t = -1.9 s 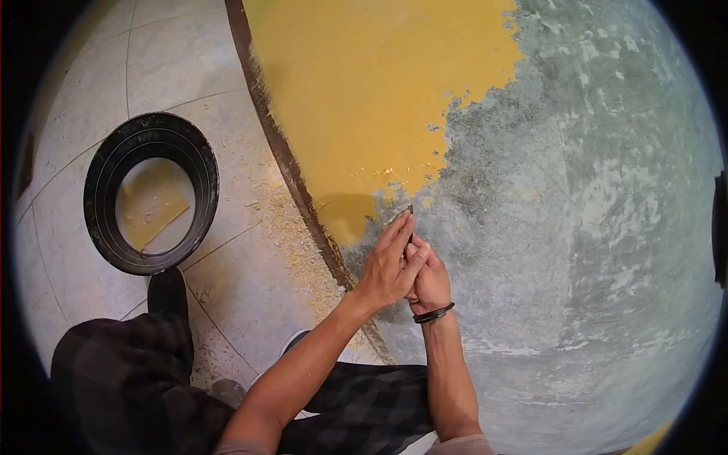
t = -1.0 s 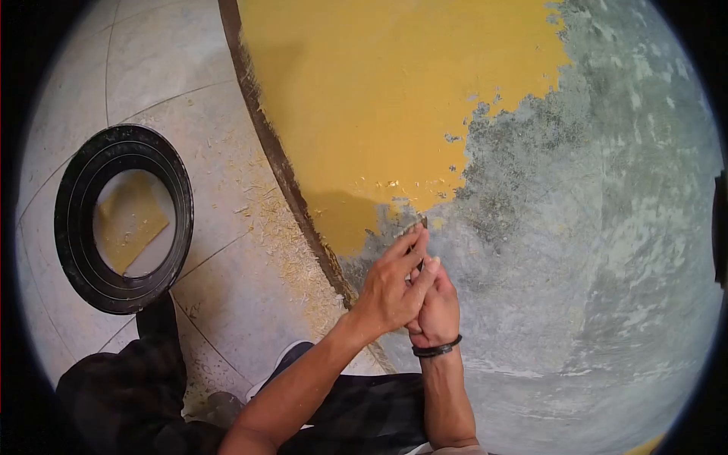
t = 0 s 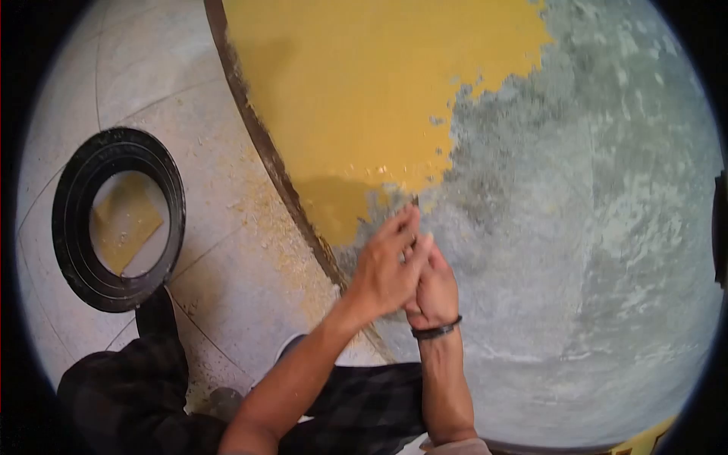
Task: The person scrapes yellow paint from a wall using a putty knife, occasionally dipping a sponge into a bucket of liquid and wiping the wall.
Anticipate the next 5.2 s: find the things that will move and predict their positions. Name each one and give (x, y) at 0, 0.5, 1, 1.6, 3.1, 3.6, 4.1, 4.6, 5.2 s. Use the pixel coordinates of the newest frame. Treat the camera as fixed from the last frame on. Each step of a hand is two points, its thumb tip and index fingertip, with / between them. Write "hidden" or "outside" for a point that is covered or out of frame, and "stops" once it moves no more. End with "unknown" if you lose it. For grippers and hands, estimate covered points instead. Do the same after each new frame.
metal putty knife: (414, 229) (410, 227) (398, 225) (433, 223) (442, 227) (441, 229) (437, 206) (430, 202) (434, 220)
left hand: (426, 239)/(416, 216) (425, 236)/(415, 217) (408, 238)/(401, 206) (446, 245)/(430, 202) (441, 255)/(432, 211) (443, 260)/(434, 212) (447, 243)/(427, 191) (443, 238)/(419, 184) (442, 252)/(421, 202)
right hand: (414, 244)/(407, 229) (408, 237)/(401, 225) (393, 248)/(399, 225) (434, 247)/(431, 230) (432, 252)/(444, 238) (426, 252)/(438, 239) (425, 230)/(438, 217) (420, 231)/(430, 217) (422, 241)/(428, 234)

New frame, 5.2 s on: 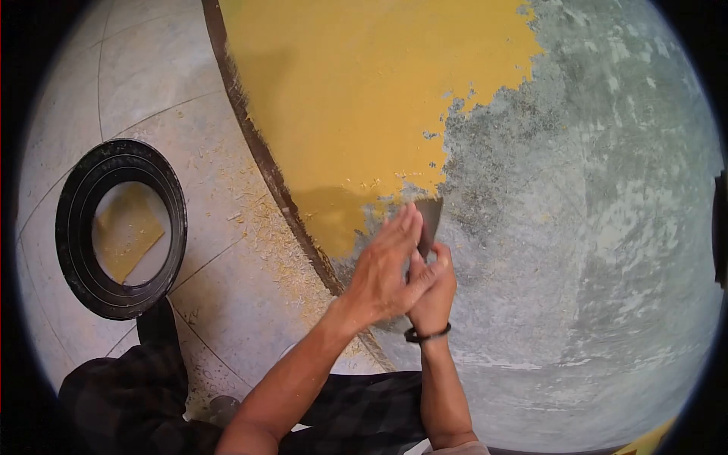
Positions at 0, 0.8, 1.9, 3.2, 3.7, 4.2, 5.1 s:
metal putty knife: (429, 232) (422, 222) (412, 203) (413, 208) (440, 231) (439, 223) (435, 221)
left hand: (436, 264)/(416, 215) (435, 255)/(411, 201) (430, 237)/(402, 186) (429, 237)/(403, 189) (454, 274)/(434, 212) (459, 254)/(428, 203) (444, 233)/(438, 207)
right hand: (418, 253)/(423, 246) (412, 245)/(420, 235) (402, 226)/(410, 215) (399, 233)/(406, 227) (440, 268)/(438, 242) (437, 253)/(435, 231) (422, 253)/(423, 237)

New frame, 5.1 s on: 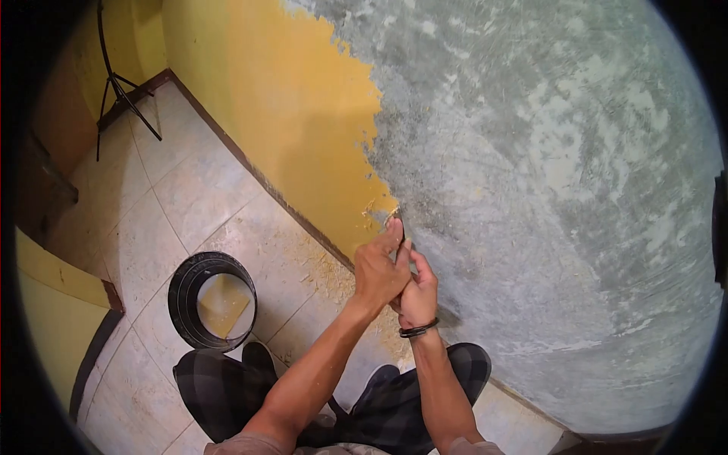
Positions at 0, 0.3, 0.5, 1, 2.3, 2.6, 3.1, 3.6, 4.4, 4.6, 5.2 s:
metal putty knife: (400, 237) (400, 236) (398, 242) (401, 237) (401, 233) (388, 227) (389, 233) (372, 211) (373, 217) (387, 233) (365, 214)
left hand: (406, 244)/(397, 225) (406, 238)/(396, 224) (404, 243)/(397, 233) (407, 235)/(400, 222) (405, 228)/(400, 222) (392, 230)/(387, 226) (397, 230)/(394, 223) (375, 205)/(374, 203) (379, 221)/(375, 217) (388, 228)/(386, 227) (369, 215)/(364, 208)
right hand: (400, 265)/(402, 251) (398, 263)/(401, 249) (394, 268)/(398, 254) (399, 265)/(401, 253) (394, 258)/(395, 250) (383, 250)/(383, 241) (383, 249)/(386, 245) (370, 233)/(371, 229) (372, 245)/(375, 241) (379, 257)/(381, 256) (362, 244)/(364, 238)

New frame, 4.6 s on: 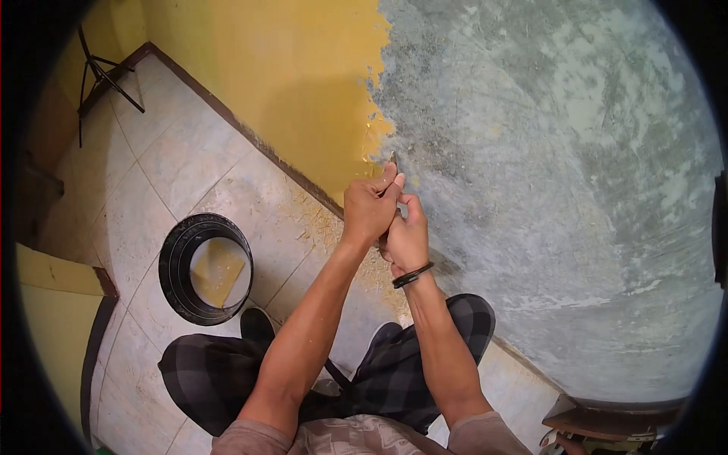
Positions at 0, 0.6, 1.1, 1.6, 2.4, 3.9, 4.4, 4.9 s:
metal putty knife: (394, 176) (368, 158) (374, 170) (406, 209) (376, 177) (371, 177) (378, 180) (379, 173)
left hand: (395, 171)/(392, 171) (373, 159)/(366, 152) (382, 172)/(377, 168) (417, 213)/(399, 199) (386, 190)/(376, 179) (376, 184)/(369, 176) (381, 190)/(375, 186) (383, 182)/(377, 178)
right hand: (386, 203)/(388, 201) (366, 190)/(368, 184) (371, 196)/(374, 188) (405, 231)/(403, 223) (374, 207)/(376, 201) (363, 204)/(367, 199) (368, 208)/(370, 201) (369, 201)/(373, 195)

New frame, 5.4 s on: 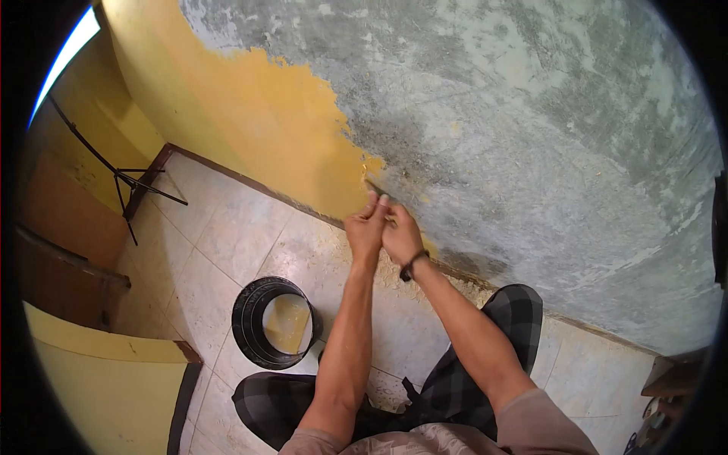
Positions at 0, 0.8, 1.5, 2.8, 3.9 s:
left hand: (383, 197)/(378, 195) (394, 208)/(390, 202) (386, 199)/(383, 198) (400, 189)/(387, 185) (390, 189)/(384, 183)
right hand: (385, 221)/(391, 213) (394, 227)/(396, 223) (380, 220)/(384, 221) (397, 211)/(396, 205) (382, 209)/(385, 205)

